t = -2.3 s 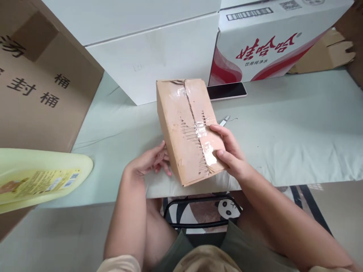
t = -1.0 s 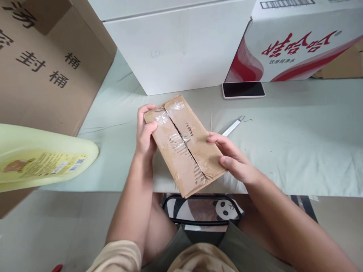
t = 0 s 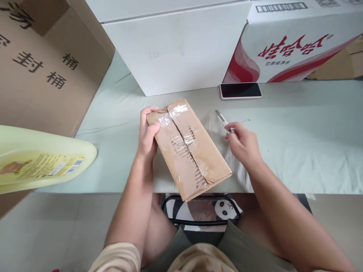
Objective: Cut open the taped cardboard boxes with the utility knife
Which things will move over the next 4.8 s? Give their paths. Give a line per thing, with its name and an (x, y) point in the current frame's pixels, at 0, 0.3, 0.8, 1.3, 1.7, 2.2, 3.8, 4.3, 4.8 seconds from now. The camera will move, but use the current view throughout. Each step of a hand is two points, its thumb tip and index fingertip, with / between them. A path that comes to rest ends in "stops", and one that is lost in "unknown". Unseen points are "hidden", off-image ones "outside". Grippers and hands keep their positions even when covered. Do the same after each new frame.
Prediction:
small taped cardboard box: (189, 149) (199, 154) (192, 155) (192, 154) (193, 154) (193, 154) (168, 164) (163, 147) (184, 130)
white utility knife: (225, 123) (227, 125) (202, 145) (196, 142) (192, 139) (191, 140) (218, 128) hidden hidden
left hand: (160, 124)/(157, 111) (169, 126)/(165, 115) (169, 127)/(166, 116) (169, 127)/(166, 115) (170, 127)/(167, 115) (169, 128)/(167, 115) (124, 116)/(134, 133) unknown
right hand: (231, 136)/(225, 131) (233, 144)/(223, 132) (212, 158)/(198, 150) (209, 157)/(195, 147) (205, 158)/(194, 148) (205, 158)/(194, 148) (223, 139)/(216, 133) (233, 154)/(204, 136) (212, 160)/(215, 127)

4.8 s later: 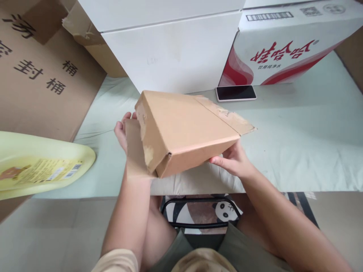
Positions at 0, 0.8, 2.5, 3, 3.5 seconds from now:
small taped cardboard box: (181, 132) (187, 110) (187, 144) (198, 162) (200, 161)
left hand: (115, 119)/(129, 117) (133, 126)/(152, 120) unknown
right hand: (209, 161)/(211, 129) (214, 135)/(216, 126) (264, 134)/(231, 151) unknown

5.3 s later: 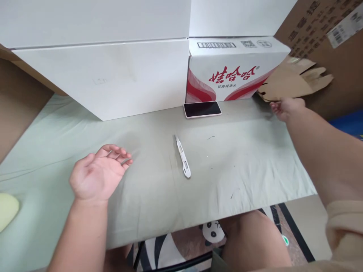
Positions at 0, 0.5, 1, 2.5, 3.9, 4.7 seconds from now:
small taped cardboard box: (294, 79) (276, 82) (271, 86) stops
small taped cardboard box: hidden hidden hidden (66, 218) (151, 184) (151, 184)
left hand: (93, 150)/(111, 151) (100, 147)/(117, 149) (42, 165)/(77, 162) outside/(3, 171) (106, 168)/(115, 161) (104, 166)/(113, 158)
right hand: (280, 97)/(282, 94) (251, 100)/(252, 98) (219, 122)/(219, 128) (143, 194)/(149, 201) (193, 188)/(188, 178) (191, 190)/(186, 179)

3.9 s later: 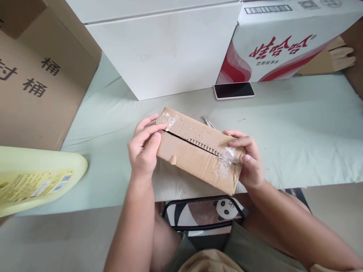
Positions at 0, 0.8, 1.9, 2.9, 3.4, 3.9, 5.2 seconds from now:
small taped cardboard box: (197, 150) (198, 150) (196, 149) (196, 150) (197, 149) (196, 150) (180, 114)
left hand: (159, 134)/(165, 129) (156, 132)/(163, 126) (156, 136)/(158, 133) (158, 134)/(156, 134) (158, 133)/(156, 135) (159, 133)/(155, 119) (124, 128)/(135, 133)
right hand: (241, 154)/(228, 149) (237, 156)/(230, 148) (234, 160)/(220, 162) (228, 160)/(224, 158) (222, 158)/(227, 153) (233, 151)/(227, 139) (234, 165)/(206, 147)

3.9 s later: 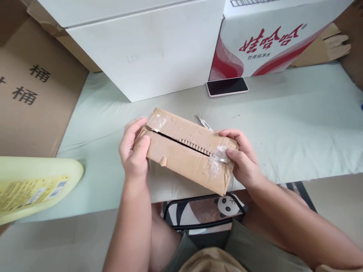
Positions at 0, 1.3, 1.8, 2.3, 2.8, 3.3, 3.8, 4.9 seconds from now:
small taped cardboard box: (187, 150) (168, 115) (195, 136) (176, 157) (179, 158) (181, 156) (186, 159) (183, 160)
white utility knife: (204, 123) (204, 123) (204, 123) (204, 123) (204, 123) (211, 132) (204, 122) (180, 147)
left hand: (148, 136)/(144, 121) (113, 132)/(125, 136) unknown
right hand: (224, 150)/(218, 137) (223, 164)/(195, 147) (228, 162)/(212, 136) (208, 176)/(198, 158) (213, 160)/(200, 147) (216, 141)/(217, 144) (220, 148)/(207, 140) (199, 168)/(181, 161)

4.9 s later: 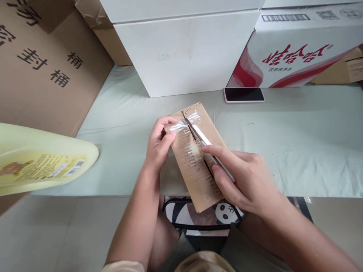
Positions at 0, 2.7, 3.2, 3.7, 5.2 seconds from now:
small taped cardboard box: (199, 156) (186, 134) (194, 126) (192, 122) (192, 134)
right hand: (219, 164)/(201, 155) (227, 161)/(235, 120) (212, 155)/(212, 140) (214, 150)/(219, 133) (253, 128)/(242, 136)

